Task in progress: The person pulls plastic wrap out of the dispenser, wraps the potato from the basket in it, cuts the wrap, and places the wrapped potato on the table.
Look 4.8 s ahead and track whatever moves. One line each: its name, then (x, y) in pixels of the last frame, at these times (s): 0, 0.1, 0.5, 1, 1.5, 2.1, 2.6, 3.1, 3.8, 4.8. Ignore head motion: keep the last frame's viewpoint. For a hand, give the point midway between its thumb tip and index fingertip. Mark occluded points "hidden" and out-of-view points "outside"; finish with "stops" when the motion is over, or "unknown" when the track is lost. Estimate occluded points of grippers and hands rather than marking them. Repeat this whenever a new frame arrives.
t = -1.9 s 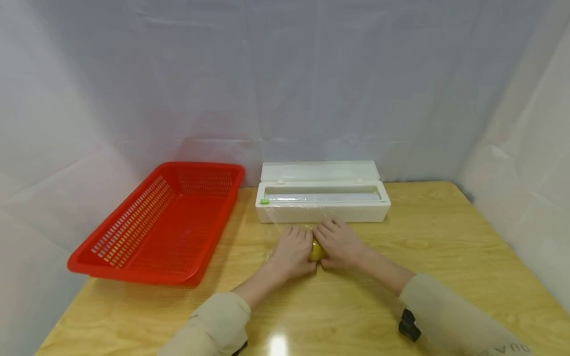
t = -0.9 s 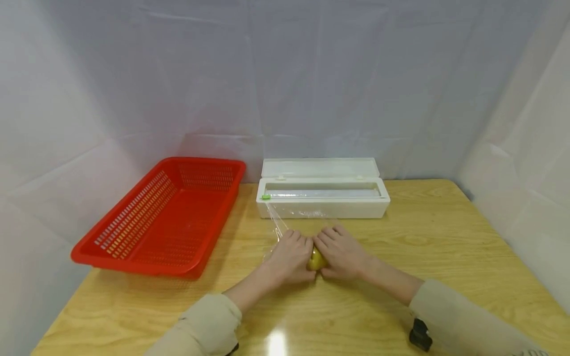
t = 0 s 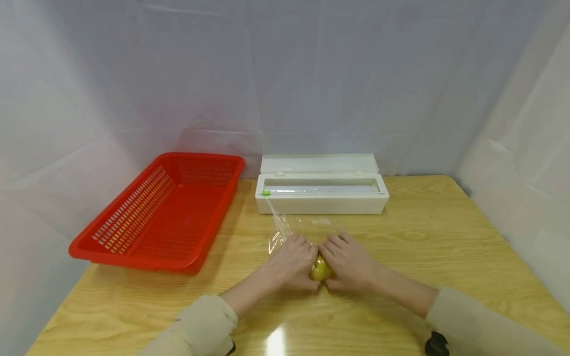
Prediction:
yellow potato: (320, 267) (321, 269) (323, 277) (330, 287) (336, 293) (329, 280) (329, 274) (332, 270) (332, 267) (330, 262)
clear plastic wrap sheet: (312, 236) (313, 238) (316, 244) (322, 253) (329, 262) (328, 258) (329, 261) (332, 263) (332, 262) (330, 258)
left hand: (308, 266) (308, 267) (311, 276) (318, 286) (322, 289) (316, 277) (316, 273) (320, 268) (320, 264) (316, 258)
right hand: (312, 261) (313, 263) (316, 270) (323, 280) (327, 287) (322, 275) (324, 272) (327, 266) (327, 265) (327, 260)

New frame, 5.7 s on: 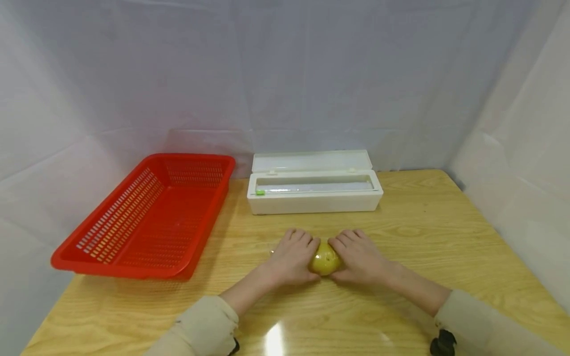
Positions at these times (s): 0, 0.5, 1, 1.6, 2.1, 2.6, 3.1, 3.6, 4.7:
clear plastic wrap sheet: (324, 255) (323, 258) (323, 261) (322, 260) (321, 255) (322, 253) (323, 255) (322, 255) (327, 242)
left hand: (311, 256) (310, 259) (307, 264) (304, 259) (303, 242) (305, 248) (306, 240) (309, 238) (318, 262)
right hand: (321, 256) (319, 260) (320, 263) (319, 254) (316, 253) (315, 249) (317, 249) (322, 272) (320, 269)

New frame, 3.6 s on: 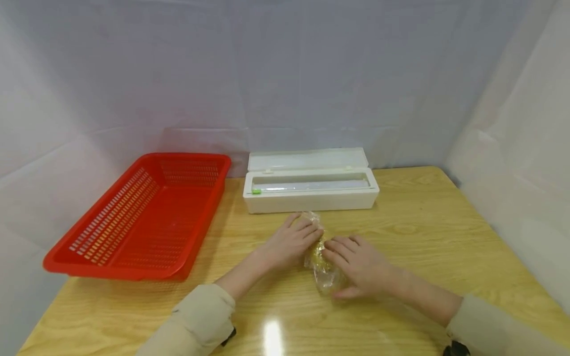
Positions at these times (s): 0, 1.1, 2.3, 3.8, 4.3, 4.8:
clear plastic wrap sheet: (319, 253) (324, 241) (324, 241) (326, 236) stops
left hand: (306, 237) (315, 260) (315, 268) (313, 250) (310, 249) (310, 242)
right hand: (319, 270) (317, 268) (322, 261) (322, 249) (321, 248) (320, 239)

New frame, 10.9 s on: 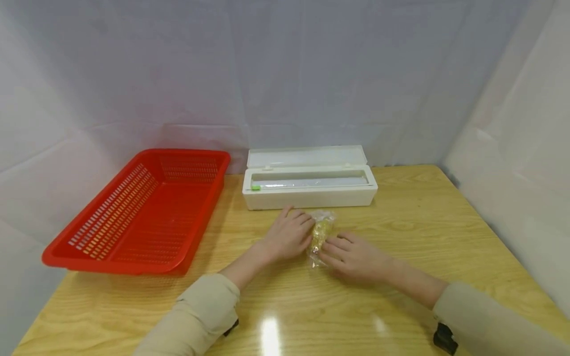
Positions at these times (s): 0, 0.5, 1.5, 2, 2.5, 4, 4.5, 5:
left hand: (306, 226) (309, 247) (305, 245) (306, 243) (309, 245) (308, 224) stops
right hand: (315, 257) (316, 253) (314, 253) (314, 244) (316, 238) (314, 224) (316, 220) (313, 218)

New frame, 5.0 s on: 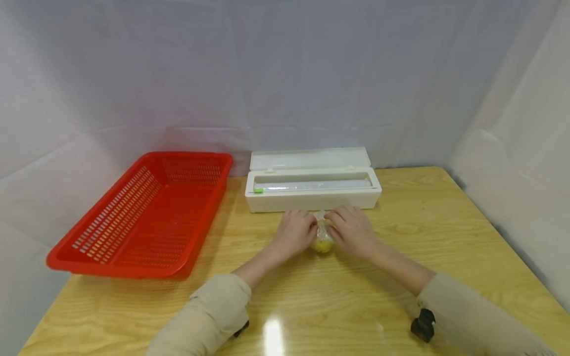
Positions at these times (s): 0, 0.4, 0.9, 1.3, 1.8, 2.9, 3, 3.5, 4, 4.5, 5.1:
left hand: (307, 225) (309, 224) (312, 235) (307, 224) (306, 228) (308, 220) (311, 223) (321, 226) (321, 228) (320, 227) (314, 227)
right hand: (316, 221) (315, 235) (316, 235) (319, 226) (317, 226) (315, 229) (315, 230) stops

